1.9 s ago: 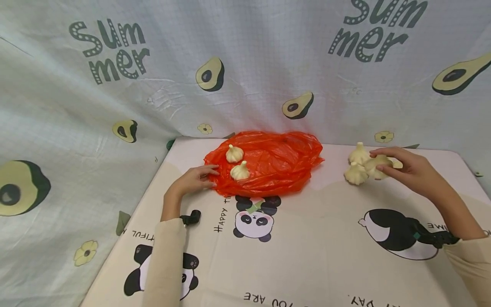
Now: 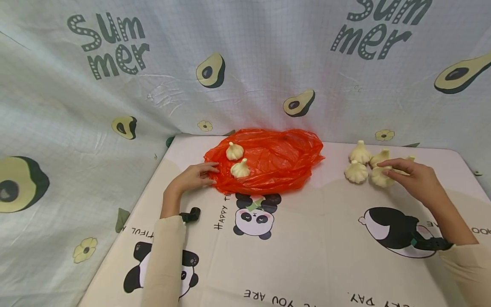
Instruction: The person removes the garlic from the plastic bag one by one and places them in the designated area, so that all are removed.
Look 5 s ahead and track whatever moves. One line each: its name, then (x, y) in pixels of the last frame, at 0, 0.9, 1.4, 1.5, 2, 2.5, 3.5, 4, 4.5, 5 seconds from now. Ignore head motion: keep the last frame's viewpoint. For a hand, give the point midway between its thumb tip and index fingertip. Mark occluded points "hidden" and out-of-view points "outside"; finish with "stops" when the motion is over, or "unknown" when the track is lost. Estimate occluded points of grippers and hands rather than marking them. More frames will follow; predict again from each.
right hand: (378, 169) (378, 170) (377, 170) (377, 170) (378, 171) (381, 172) (381, 171) (383, 162) (346, 160) (314, 159)

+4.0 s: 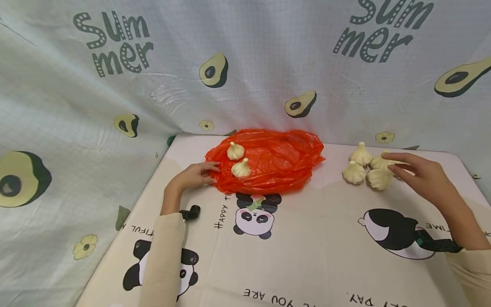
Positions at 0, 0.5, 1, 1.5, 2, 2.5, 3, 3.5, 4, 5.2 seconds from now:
white garlic bulb: (236, 151) (236, 151) (236, 151) (236, 151) (236, 151) (236, 151) (236, 151) (236, 151) (237, 152) (266, 155)
right hand: (383, 163) (347, 161) (315, 160) (284, 159) (262, 153) (249, 149) (242, 148) (236, 148) (235, 150) (253, 151)

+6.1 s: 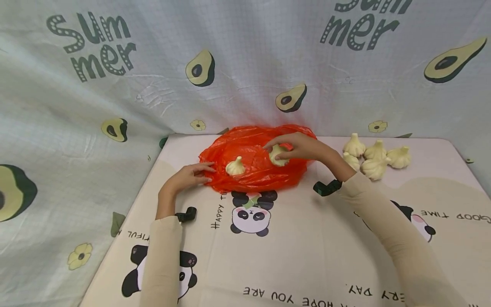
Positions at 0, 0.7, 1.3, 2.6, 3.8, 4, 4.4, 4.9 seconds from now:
white garlic bulb: (279, 156) (291, 163) (303, 165) (334, 163) (367, 158) (374, 158) (387, 158) (401, 161)
right hand: (267, 156) (280, 162) (294, 164) (325, 161) (359, 154) (365, 154) (378, 152) (393, 152)

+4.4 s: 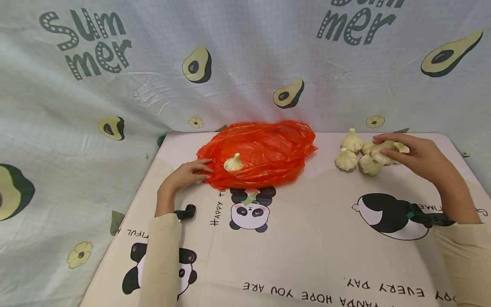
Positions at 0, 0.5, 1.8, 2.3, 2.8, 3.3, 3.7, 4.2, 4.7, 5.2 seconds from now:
white garlic bulb: (384, 153) (398, 157) (402, 170) (394, 171) (394, 170) (395, 171) (391, 171) (391, 170) stops
right hand: (375, 147) (390, 147) (398, 163) (392, 163) (391, 163) (403, 164) (397, 163) (395, 162) (396, 158) (400, 153)

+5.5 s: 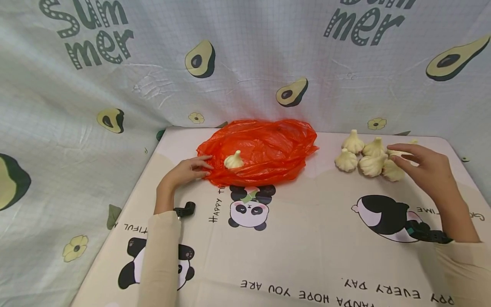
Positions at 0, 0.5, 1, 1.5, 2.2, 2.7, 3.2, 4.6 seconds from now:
white garlic bulb: (233, 160) (233, 160) (233, 160) (233, 160) (233, 160) (233, 160) (233, 162) (241, 153)
right hand: (386, 153) (343, 152) (309, 146) (277, 145) (251, 150) (238, 152) (231, 154) (232, 147)

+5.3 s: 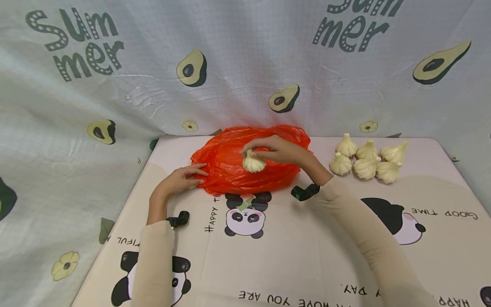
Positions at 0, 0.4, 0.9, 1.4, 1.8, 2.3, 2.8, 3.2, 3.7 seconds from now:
white garlic bulb: (254, 162) (269, 162) (290, 163) (299, 164) (307, 166) (318, 170) (322, 173) (327, 174) (338, 184)
right hand: (244, 157) (260, 158) (281, 159) (292, 159) (302, 162) (313, 164) (317, 168) (321, 170) (333, 178)

